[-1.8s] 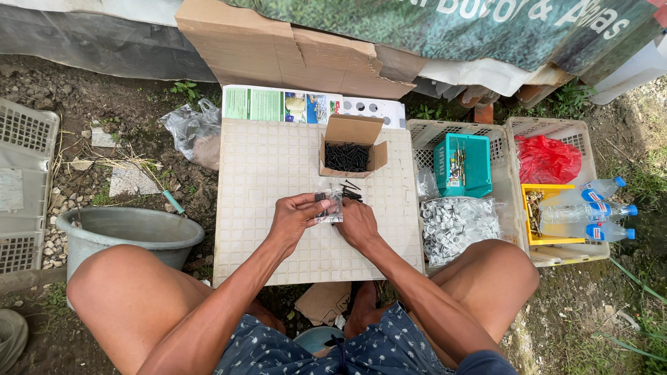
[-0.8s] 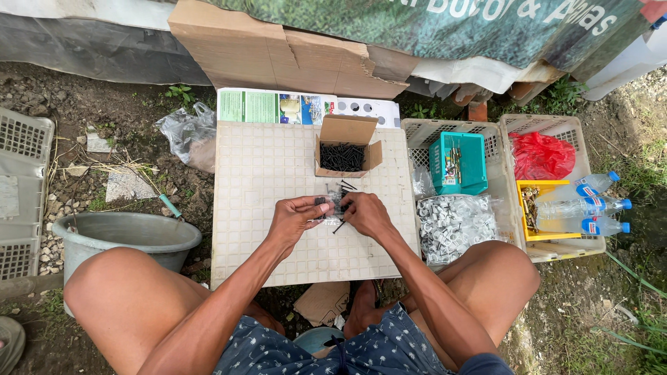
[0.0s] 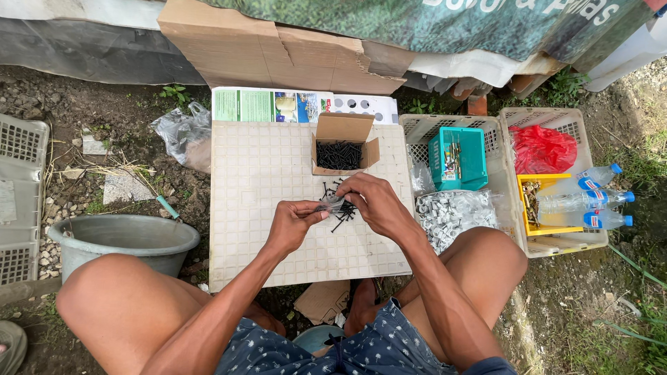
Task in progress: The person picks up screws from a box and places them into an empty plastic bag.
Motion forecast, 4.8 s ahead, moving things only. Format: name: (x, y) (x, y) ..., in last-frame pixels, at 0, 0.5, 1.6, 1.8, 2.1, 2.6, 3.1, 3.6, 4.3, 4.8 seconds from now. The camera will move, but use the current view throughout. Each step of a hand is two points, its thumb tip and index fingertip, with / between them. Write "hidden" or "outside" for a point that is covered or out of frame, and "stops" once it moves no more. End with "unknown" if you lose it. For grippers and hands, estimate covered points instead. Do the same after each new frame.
black screw: hidden hidden hidden hidden hidden hidden hidden hidden (349, 179) (336, 191)
right hand: (347, 195)/(338, 196) (338, 201)/(332, 189) (343, 207)/(329, 202) (333, 214)/(319, 201) (334, 213)/(335, 203) (331, 214)/(328, 204) (348, 184)/(348, 182) (343, 214)/(345, 215) (357, 172)/(350, 173) (340, 190)/(343, 184)

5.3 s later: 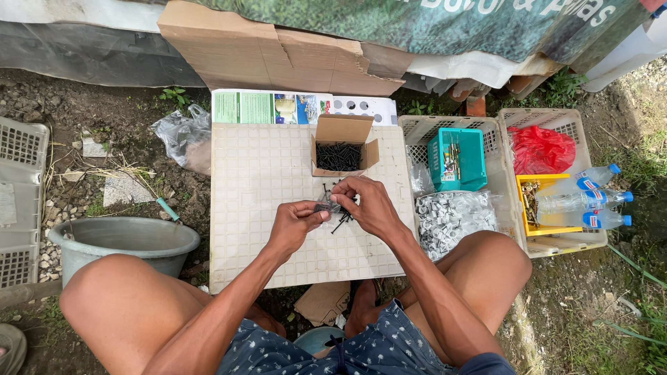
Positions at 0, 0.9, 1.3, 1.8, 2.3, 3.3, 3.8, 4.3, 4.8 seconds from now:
right hand: (334, 197)/(334, 193) (339, 216)/(327, 189) (338, 215)/(329, 191) (338, 213)/(333, 200) (337, 218)/(333, 177) (340, 219)/(336, 175) (340, 220)/(334, 178) (342, 220)/(338, 180) (343, 232)/(345, 229)

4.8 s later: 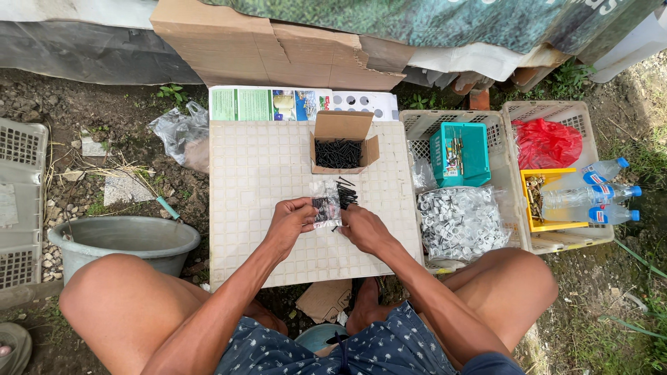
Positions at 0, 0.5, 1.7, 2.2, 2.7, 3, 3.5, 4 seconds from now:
left hand: (317, 213)/(321, 209) (327, 213)/(327, 206) (335, 216)/(331, 206) stops
right hand: (342, 230)/(345, 227) (342, 225)/(347, 225) (332, 187)/(333, 177) (332, 191)/(333, 185) (332, 191)/(334, 202) (330, 190)/(336, 208) (325, 207)/(328, 201) (328, 209)/(329, 202)

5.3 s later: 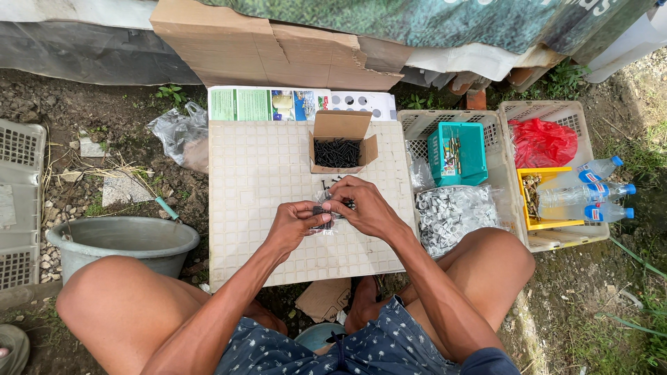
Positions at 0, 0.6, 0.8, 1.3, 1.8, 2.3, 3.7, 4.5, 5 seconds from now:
black screw: hidden hidden hidden hidden (337, 179) (329, 191) (325, 197) hidden hidden
right hand: (326, 205)/(334, 210) (342, 219)/(342, 218) (343, 217)/(343, 216) (340, 216)/(342, 216) (338, 169)/(340, 149) (330, 189)/(326, 182) (330, 191)/(327, 194) (330, 199)/(325, 189) (328, 204)/(318, 193)

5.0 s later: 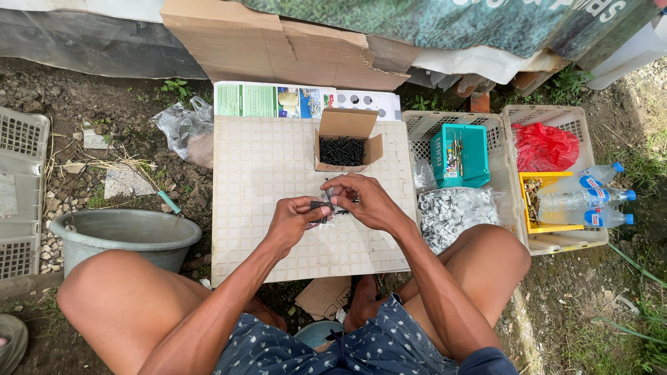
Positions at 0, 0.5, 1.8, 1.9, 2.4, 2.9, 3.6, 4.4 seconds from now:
right hand: (334, 201)/(324, 190) (332, 200)/(329, 192) (335, 209)/(333, 198) (335, 209)/(333, 194) (337, 214)/(332, 188) (335, 217)/(333, 191) (338, 200)/(336, 195) (347, 216)/(346, 211)

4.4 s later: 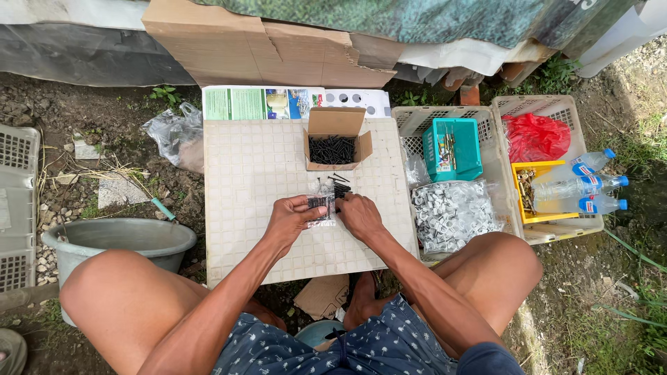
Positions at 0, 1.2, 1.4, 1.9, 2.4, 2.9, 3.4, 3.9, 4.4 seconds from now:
black screw: hidden (328, 185) (327, 185) (332, 177) (323, 187) (321, 197) (321, 203) hidden hidden
right hand: (341, 215)/(339, 209) (336, 185)/(337, 181) (335, 186)/(329, 165) (331, 173)/(331, 164) (323, 180)/(325, 173) (325, 194)/(324, 188) (328, 200)/(326, 201) (330, 213)/(329, 207) (327, 204)/(326, 201)

